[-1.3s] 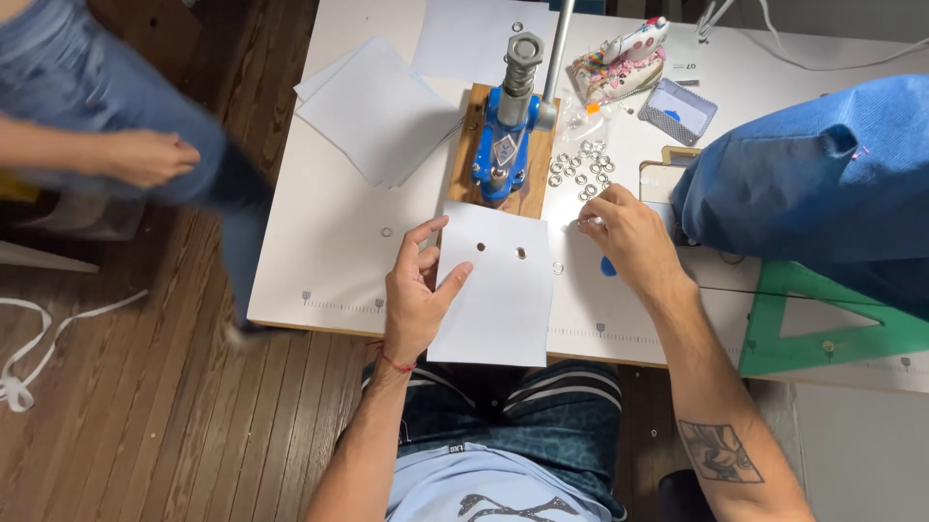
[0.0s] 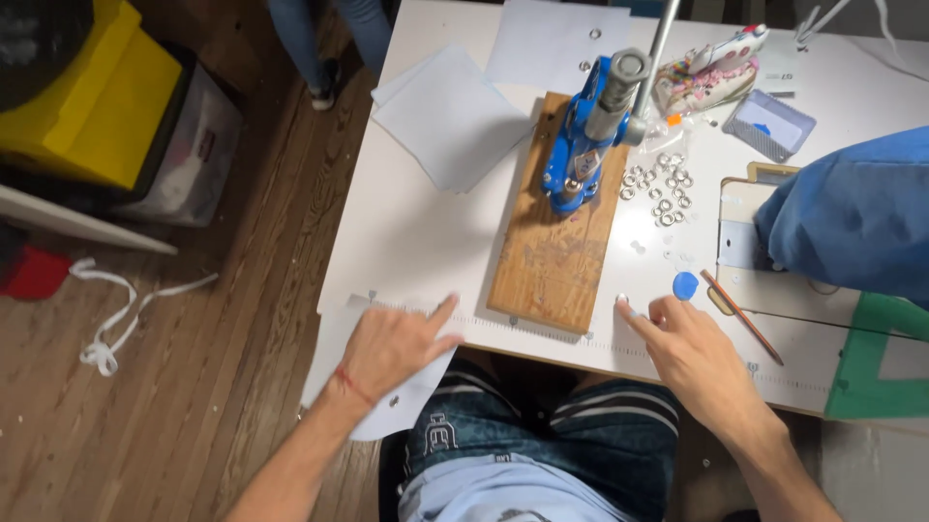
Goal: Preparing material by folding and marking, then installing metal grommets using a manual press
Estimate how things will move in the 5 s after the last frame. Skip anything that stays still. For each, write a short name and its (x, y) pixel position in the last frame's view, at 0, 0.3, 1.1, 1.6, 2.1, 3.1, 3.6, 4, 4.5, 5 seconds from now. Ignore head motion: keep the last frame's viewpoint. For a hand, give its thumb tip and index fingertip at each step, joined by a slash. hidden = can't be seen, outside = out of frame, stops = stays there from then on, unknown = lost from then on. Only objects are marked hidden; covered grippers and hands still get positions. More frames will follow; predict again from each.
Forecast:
white fabric piece with two holes: (374, 380) (376, 349) (603, 386) (625, 448) (616, 464) (588, 442) (583, 437) (559, 323) (559, 231) (577, 223)
small metal grommet: (453, 296) (457, 341) hidden hidden hidden (588, 419) (584, 412) (563, 288) hidden hidden
left hand: (463, 345)/(453, 300) (443, 343)/(456, 340) (634, 325)/(646, 305) (618, 393)/(645, 385) (621, 390)/(625, 362) (581, 424)/(582, 381) (578, 414)/(575, 366) (566, 301)/(558, 235) (562, 181)/(551, 141) (569, 181)/(558, 178)
right hand: (662, 340)/(622, 309) (669, 346)/(646, 311) (702, 335)/(699, 325) (621, 434)/(606, 422) (606, 445)/(596, 430) (592, 416)/(597, 408) (590, 409)/(591, 369) (568, 286)/(588, 248) (579, 165)/(609, 127) (643, 144)/(656, 129)

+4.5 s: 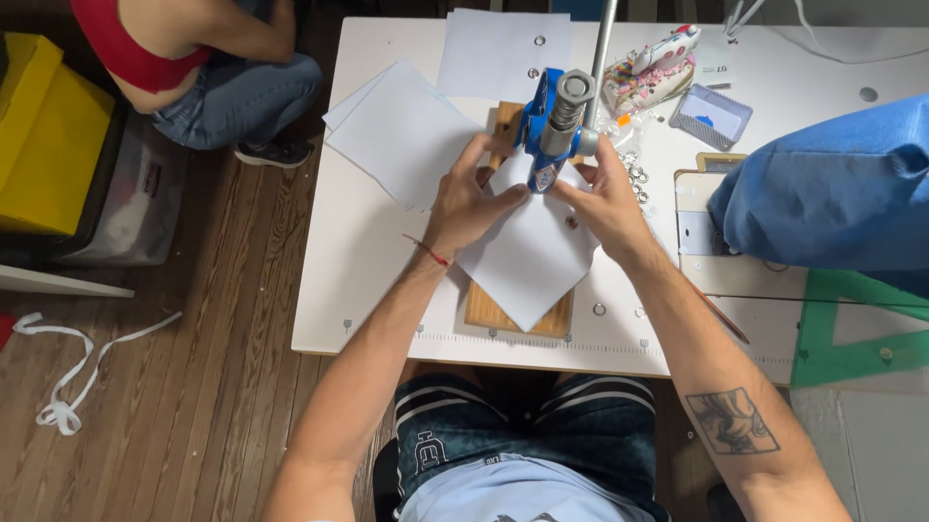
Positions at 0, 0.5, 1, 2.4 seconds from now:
white fabric piece with two holes: (528, 244) (545, 236) stops
thin metal washer ring: (599, 309) (599, 309) (599, 309) (598, 362)
left hand: (527, 195)/(512, 156) (534, 194)/(522, 192) stops
right hand: (542, 177)/(566, 138) (600, 152)/(611, 136) (640, 220)/(632, 197) (631, 363)/(605, 358)

